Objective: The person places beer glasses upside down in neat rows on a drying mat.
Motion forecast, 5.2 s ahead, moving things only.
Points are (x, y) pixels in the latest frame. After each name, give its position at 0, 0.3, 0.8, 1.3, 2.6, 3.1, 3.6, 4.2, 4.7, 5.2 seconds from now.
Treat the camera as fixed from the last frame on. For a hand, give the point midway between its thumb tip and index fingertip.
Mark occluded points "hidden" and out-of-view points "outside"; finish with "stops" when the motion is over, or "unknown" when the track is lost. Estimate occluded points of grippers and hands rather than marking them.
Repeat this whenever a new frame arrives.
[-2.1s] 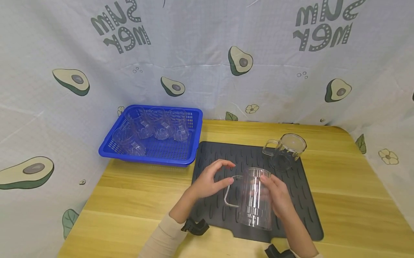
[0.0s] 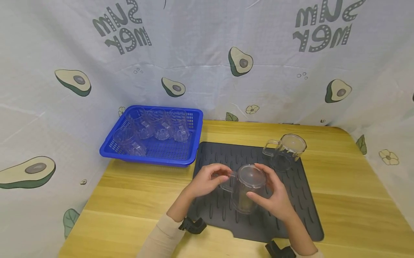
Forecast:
clear beer mug with handle: (248, 188) (248, 183) (252, 170) (254, 152) (256, 149) stops
left hand: (238, 176) (239, 171) (244, 159) (247, 142) (251, 138) (248, 138) (237, 143) (232, 152) (224, 155) (190, 146)
right hand: (261, 181) (261, 176) (265, 163) (266, 146) (269, 142) (272, 141) (276, 150) (280, 169) (289, 184) (296, 196)

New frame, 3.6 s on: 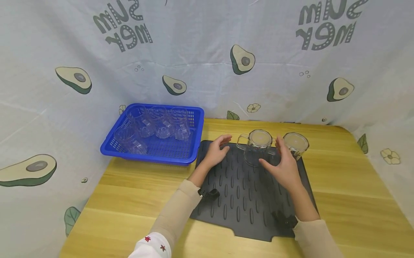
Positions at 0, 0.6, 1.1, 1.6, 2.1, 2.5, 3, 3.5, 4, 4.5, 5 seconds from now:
clear beer mug with handle: (133, 140) (133, 140) (133, 140) (133, 140) (133, 140) (129, 137) (130, 136) (133, 136) (135, 135) stops
left hand: (238, 141) (233, 151) (226, 154) (191, 145) (151, 141) (143, 145) (141, 143) (135, 139) (131, 135) (125, 137) (120, 139)
right hand: (278, 149) (282, 168) (290, 183) (298, 195) (298, 201) (296, 206) stops

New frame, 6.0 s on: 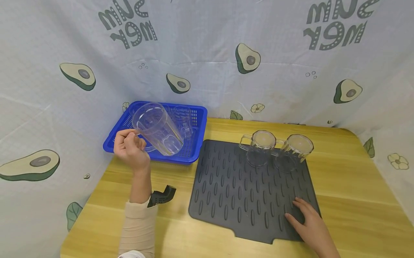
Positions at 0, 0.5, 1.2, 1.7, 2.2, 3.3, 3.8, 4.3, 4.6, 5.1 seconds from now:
clear beer mug with handle: (158, 130) (177, 134) (200, 141) (223, 151) (231, 155) (245, 164) (247, 166) (247, 168) stops
left hand: (141, 133) (160, 135) (184, 138) (207, 146) (215, 149) (231, 156) (233, 158) (234, 159) (233, 160) (238, 160)

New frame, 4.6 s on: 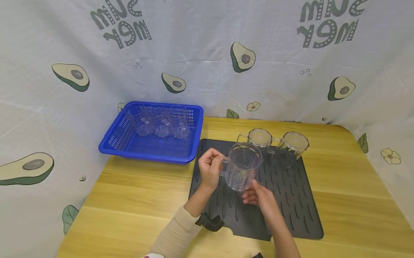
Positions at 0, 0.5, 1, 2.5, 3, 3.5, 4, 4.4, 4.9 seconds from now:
clear beer mug with handle: (243, 167) (246, 168) (255, 167) (251, 184) (250, 185) (247, 187) (249, 186) (248, 184) (244, 181)
left hand: (230, 158) (235, 159) (242, 164) (240, 189) (239, 191) (229, 172) (224, 166) stops
right hand: (257, 186) (259, 185) (269, 177) (268, 167) (264, 170) (260, 171) (264, 169) (262, 171) (260, 175)

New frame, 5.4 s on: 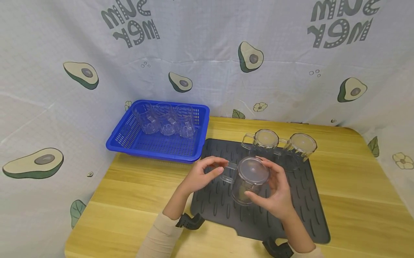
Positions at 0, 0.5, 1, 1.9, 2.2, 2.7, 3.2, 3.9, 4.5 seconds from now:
clear beer mug with handle: (249, 181) (246, 182) (244, 177) (236, 153) (234, 149) (233, 146) (231, 145) stops
left hand: (233, 167) (233, 170) (233, 166) (229, 144) (228, 140) (228, 136) (227, 135) (228, 133) (216, 135)
right hand: (264, 178) (260, 178) (257, 173) (248, 149) (246, 146) (244, 142) (242, 141) (242, 139) (249, 146)

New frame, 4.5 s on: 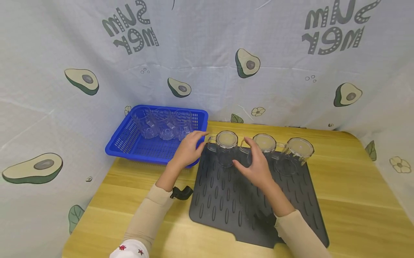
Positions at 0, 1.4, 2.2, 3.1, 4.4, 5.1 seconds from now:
clear beer mug with handle: (184, 129) (184, 129) (184, 129) (187, 132) (187, 138) (182, 132)
left hand: (214, 139) (192, 139) (193, 135) (197, 136) (185, 130) (174, 130)
right hand: (247, 150) (294, 201) (296, 210) unknown

